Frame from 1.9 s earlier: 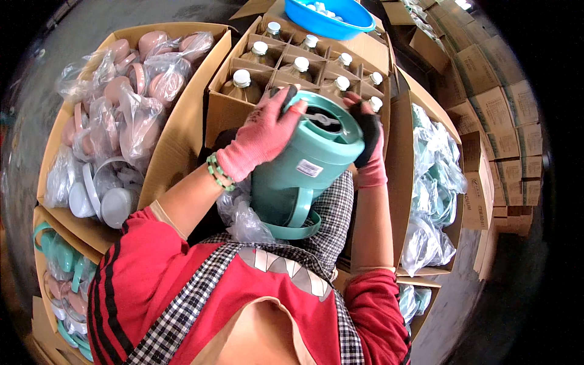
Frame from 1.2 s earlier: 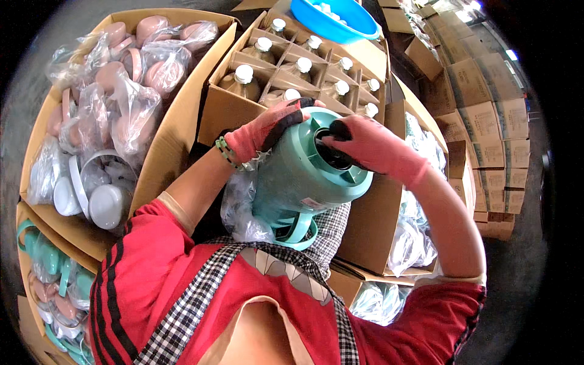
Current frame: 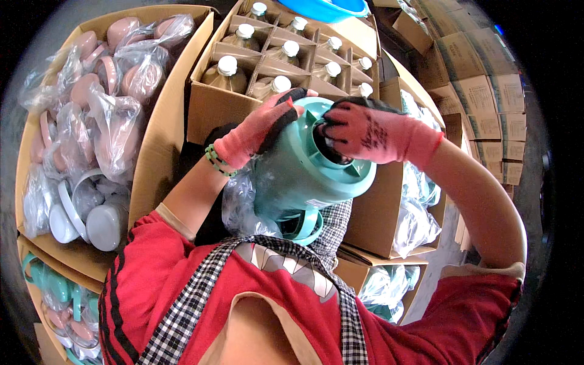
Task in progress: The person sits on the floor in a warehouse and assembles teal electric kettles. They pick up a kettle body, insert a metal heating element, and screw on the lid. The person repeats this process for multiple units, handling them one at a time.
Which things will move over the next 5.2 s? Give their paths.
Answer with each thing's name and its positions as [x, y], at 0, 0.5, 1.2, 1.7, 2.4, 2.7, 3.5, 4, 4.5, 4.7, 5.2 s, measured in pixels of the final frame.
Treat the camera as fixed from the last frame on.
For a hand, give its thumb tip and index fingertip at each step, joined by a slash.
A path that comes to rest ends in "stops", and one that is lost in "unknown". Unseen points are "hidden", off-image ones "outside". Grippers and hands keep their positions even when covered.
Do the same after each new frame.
teal vacuum flask: [308, 169] [305, 165] [310, 168] [343, 179] [343, 179] [343, 179] [332, 179] [267, 123] [354, 168] [390, 220] [402, 254]
clear plastic bag: [243, 203] [243, 203] [94, 129] [250, 177] [347, 44] [289, 89] [289, 132] [284, 89] [338, 110] [376, 169] [395, 255]
left hand: [304, 109]/[316, 97] [266, 99]/[289, 108] unknown
right hand: [345, 154]/[343, 144] [332, 216]/[340, 198] [303, 225]/[308, 213] [338, 206]/[324, 201] [373, 104]/[372, 100] [350, 193]/[347, 188] [288, 249]/[293, 226] [370, 194]/[366, 184] [377, 202]/[348, 179] [405, 241]/[381, 219] [429, 251]/[419, 231]

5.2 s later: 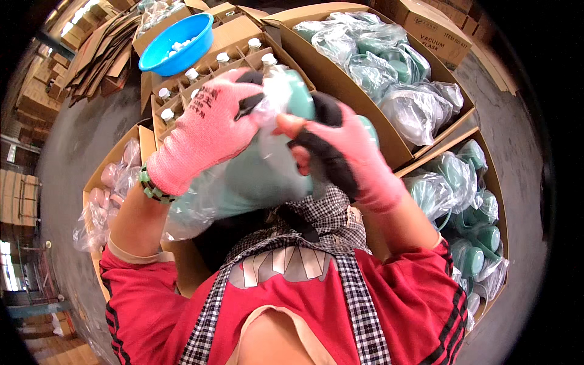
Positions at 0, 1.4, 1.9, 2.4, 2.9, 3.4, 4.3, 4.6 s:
teal vacuum flask: [265, 160] [489, 220] [485, 203] [493, 208] [493, 224] [461, 232] stops
clear plastic bag: [242, 169] [486, 221] [483, 205] [492, 208] [491, 224] [462, 232] stops
teal vacuum flask: hidden hidden hidden hidden hidden [482, 204] [479, 199] [491, 187]
left hand: [262, 118]/[267, 94] [277, 122]/[280, 103] [269, 129]/[271, 114] [286, 142]/[288, 129] [277, 144]/[279, 132] [280, 150]/[280, 132] [281, 150]/[282, 131] [290, 149]/[292, 130]

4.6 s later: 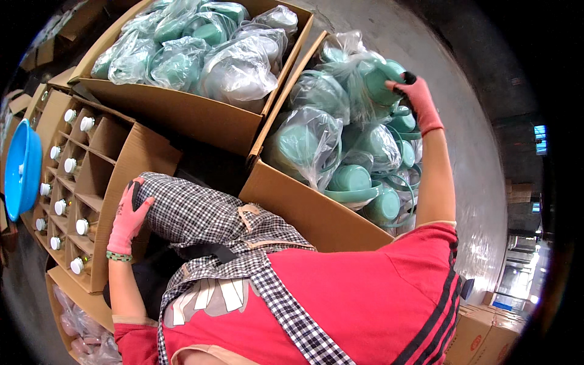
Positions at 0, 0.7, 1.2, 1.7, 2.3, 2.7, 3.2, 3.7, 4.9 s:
teal vacuum flask: [376, 87] [94, 153] [105, 273] [145, 237] [119, 277] [54, 301] [96, 220] [109, 212] [129, 223]
teal flask base cap with black center: hidden hidden hidden hidden hidden hidden [36, 189] [68, 163] [81, 189]
left hand: [149, 200]/[140, 180] [171, 211]/[95, 193] [137, 293]/[123, 293] [147, 289]/[133, 287] [169, 313]/[157, 311] [134, 282]/[121, 265] [134, 264]/[136, 252] [137, 266]/[132, 256] [155, 275]/[169, 273]

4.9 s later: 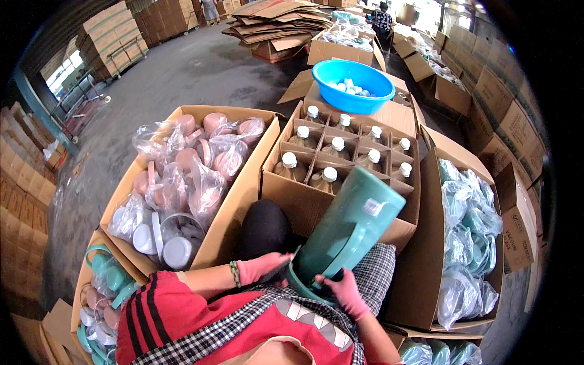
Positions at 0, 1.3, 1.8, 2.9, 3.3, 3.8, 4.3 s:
teal vacuum flask: [345, 233] [328, 237] [338, 235] [326, 235] stops
teal flask base cap with black center: [380, 186] [352, 201] [358, 194] [375, 203] [374, 201] [218, 108] [211, 146]
left hand: [293, 257]/[293, 271] [337, 201]/[339, 171] [363, 233]/[366, 194] [347, 245]/[337, 207] [346, 244]/[338, 211] [203, 129]/[205, 118] [191, 161]/[198, 150]
right hand: [318, 279]/[326, 268] [403, 201]/[391, 190] [409, 200]/[398, 191] [368, 233]/[397, 204] [368, 229]/[376, 207] [451, 157]/[425, 155] [332, 185]/[330, 172]

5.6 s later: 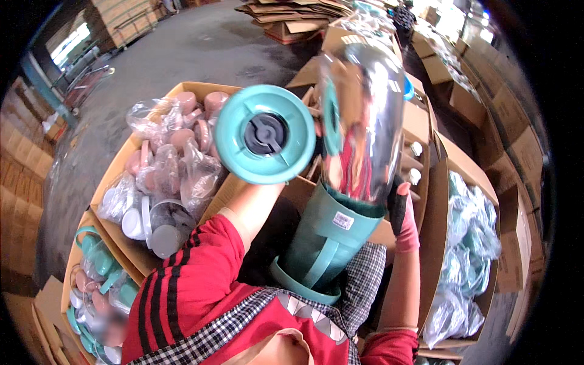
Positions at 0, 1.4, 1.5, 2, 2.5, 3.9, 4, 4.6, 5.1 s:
teal flask base cap with black center: [265, 134] [345, 141] [368, 148] [358, 191] [362, 196] [358, 194] [370, 201] [361, 197] [361, 202]
silvery glass flask liner: [360, 126] [345, 208] [345, 208] hidden hidden hidden hidden hidden hidden
left hand: [286, 117]/[304, 107] [304, 123]/[304, 94] [332, 147]/[334, 102] [336, 204]/[337, 164] [349, 215]/[346, 176] [337, 161]/[343, 164] [347, 173]/[347, 167] [335, 170]/[339, 172] [348, 189]/[346, 173]
right hand: [399, 181]/[384, 170] [427, 145]/[383, 135] [426, 145]/[395, 132] [393, 191]/[381, 180] [397, 188]/[381, 181] [406, 205]/[391, 192] [419, 197]/[402, 186] [398, 200]/[387, 192] [402, 199]/[388, 190]

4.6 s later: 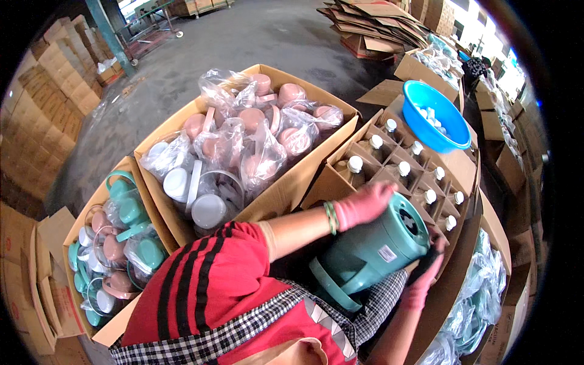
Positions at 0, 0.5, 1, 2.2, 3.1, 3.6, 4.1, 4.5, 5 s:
teal vacuum flask: [367, 251] [365, 256] [359, 257] [365, 258] [361, 235] [358, 231] [365, 248] [373, 251] [423, 282]
teal flask base cap with black center: [406, 224] [405, 229] [401, 232] [401, 242] [393, 209] [389, 202] [402, 216] [409, 222] [486, 244]
left hand: [392, 192]/[393, 195] [400, 213]/[401, 198] [397, 198]/[408, 200] [380, 202]/[391, 217] [346, 190]/[358, 198] [348, 201]/[357, 209] [357, 211]/[362, 217] [365, 220]/[368, 216] [327, 241]/[326, 231]
right hand: [437, 236]/[428, 226] [439, 237]/[429, 226] [429, 241]/[423, 229] [398, 231]/[410, 239] [337, 305]/[352, 295] [381, 337]/[400, 327] [357, 298]/[372, 296] [329, 301]/[330, 295] [431, 326]/[419, 324]

